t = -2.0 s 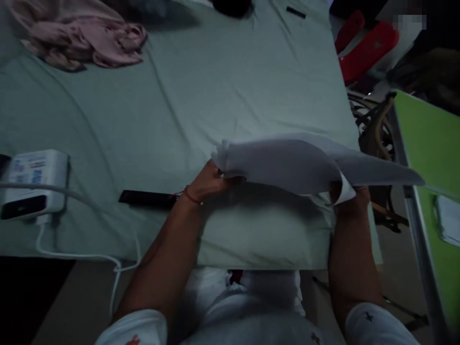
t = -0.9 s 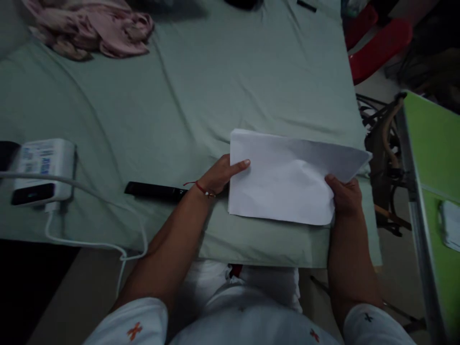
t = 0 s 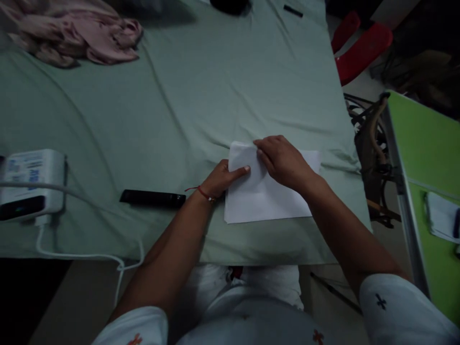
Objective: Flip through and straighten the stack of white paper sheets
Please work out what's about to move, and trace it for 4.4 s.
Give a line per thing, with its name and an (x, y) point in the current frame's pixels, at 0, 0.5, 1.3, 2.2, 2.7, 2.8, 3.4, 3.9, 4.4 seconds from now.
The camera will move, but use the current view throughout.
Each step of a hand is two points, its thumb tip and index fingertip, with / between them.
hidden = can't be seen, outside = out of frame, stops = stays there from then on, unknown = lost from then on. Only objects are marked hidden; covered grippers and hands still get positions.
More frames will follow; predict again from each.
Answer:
stack of white paper sheets: (270, 187) (270, 188) (282, 178) (295, 173) (290, 165) (292, 160) (285, 176) (270, 194) (264, 184)
left hand: (254, 169)/(251, 169) (254, 162)/(250, 169) (251, 162)/(252, 171) (248, 179)/(244, 171) unknown
right hand: (260, 150)/(250, 141) (253, 148)/(251, 154) (327, 172)/(333, 167) (320, 189)/(329, 183) (322, 175)/(322, 173) (325, 174)/(326, 172) (322, 202)/(315, 198) (298, 217)/(306, 226) (286, 206)/(299, 215)

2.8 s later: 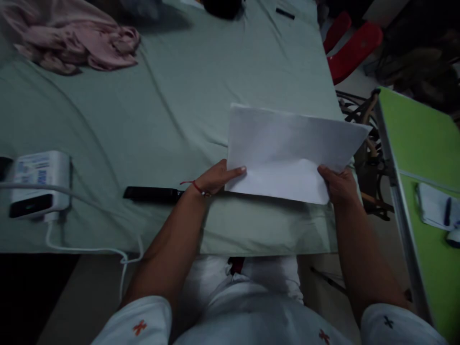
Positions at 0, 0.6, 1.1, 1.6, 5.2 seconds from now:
stack of white paper sheets: (286, 155) (279, 171) (266, 188) (260, 179) (318, 183)
left hand: (248, 169)/(249, 169) (253, 194)/(241, 193) (229, 212)/(225, 212) (171, 215)/(172, 210) (273, 197)/(277, 207)
right hand: (317, 167)/(319, 167) (314, 193)/(310, 191) (292, 209)/(302, 218) (281, 199)/(294, 208) (334, 209)/(343, 207)

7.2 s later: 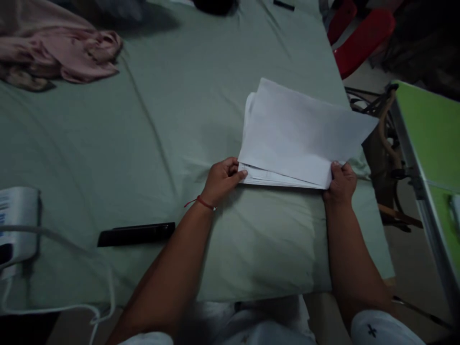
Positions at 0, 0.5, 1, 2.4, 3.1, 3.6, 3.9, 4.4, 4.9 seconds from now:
stack of white paper sheets: (296, 139) (292, 137) (284, 152) (283, 157) (283, 166) stops
left hand: (252, 171)/(245, 169) (250, 169)/(241, 174) (241, 159)/(238, 160) (234, 154)/(235, 158) (232, 153)/(232, 159) (231, 152)/(234, 157) (232, 152)/(231, 161) (232, 154)/(233, 155) (233, 154)/(233, 155)
right hand: (333, 159)/(333, 164) (332, 159)/(333, 162) (328, 162)/(327, 163) (324, 165)/(328, 164) (331, 162)/(334, 164) (331, 161)/(333, 164) (329, 162)/(331, 165) (328, 162)/(331, 165) (320, 162)/(324, 165)

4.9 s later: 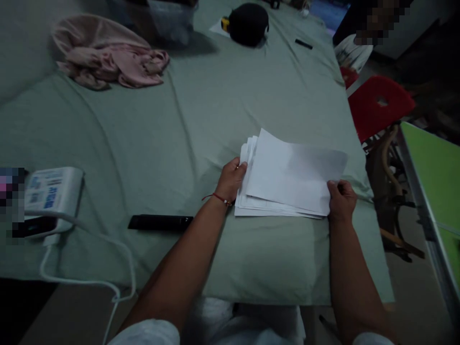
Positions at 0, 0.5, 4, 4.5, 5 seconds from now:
right hand: (328, 180)/(331, 183) (336, 180)/(341, 185) (337, 182)/(339, 182) (331, 184)/(335, 185) (328, 184)/(333, 182)

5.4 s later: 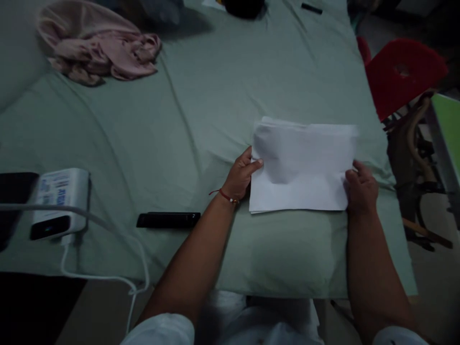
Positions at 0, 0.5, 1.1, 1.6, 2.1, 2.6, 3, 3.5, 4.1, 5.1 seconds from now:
stack of white paper sheets: (303, 167) (301, 192) (297, 203) (296, 196) (302, 188) (295, 191) (302, 189) (300, 188) (309, 187) (310, 173)
left hand: (269, 160)/(268, 152) (263, 166)/(259, 132) (274, 183)/(270, 141) (274, 173)/(266, 159) (274, 164)/(267, 158) (277, 166)/(272, 162) (278, 168)/(271, 164) (278, 168)/(268, 166) (274, 165)/(263, 157) (267, 156)/(261, 161)
right hand: (343, 172)/(348, 166) (338, 195)/(339, 190) (333, 171)/(332, 167) (350, 213)/(337, 208) (307, 220)/(307, 215) (319, 176)/(321, 169) (281, 164)/(274, 157) (310, 161)/(313, 148) (342, 184)/(344, 183) (347, 181)/(347, 179)

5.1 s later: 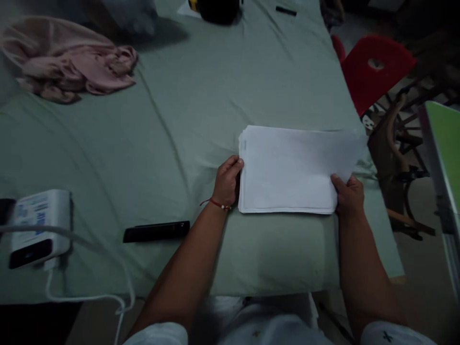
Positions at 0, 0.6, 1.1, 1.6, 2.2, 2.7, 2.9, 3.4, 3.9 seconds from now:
left hand: (248, 158)/(245, 164) (250, 160)/(237, 151) (251, 160)/(246, 166) (245, 153)/(239, 163) (246, 164)/(244, 157) (246, 160)/(246, 162) (249, 160)/(243, 163) (245, 154)/(240, 164) (248, 157)/(244, 150)
right hand: (329, 174)/(331, 172) (332, 174)/(333, 172) (332, 173)/(333, 173) (332, 173)/(335, 172) (340, 173)/(344, 172) (340, 171)/(345, 172) (336, 171)/(339, 175) (333, 172)/(335, 174) (336, 172)/(338, 170)

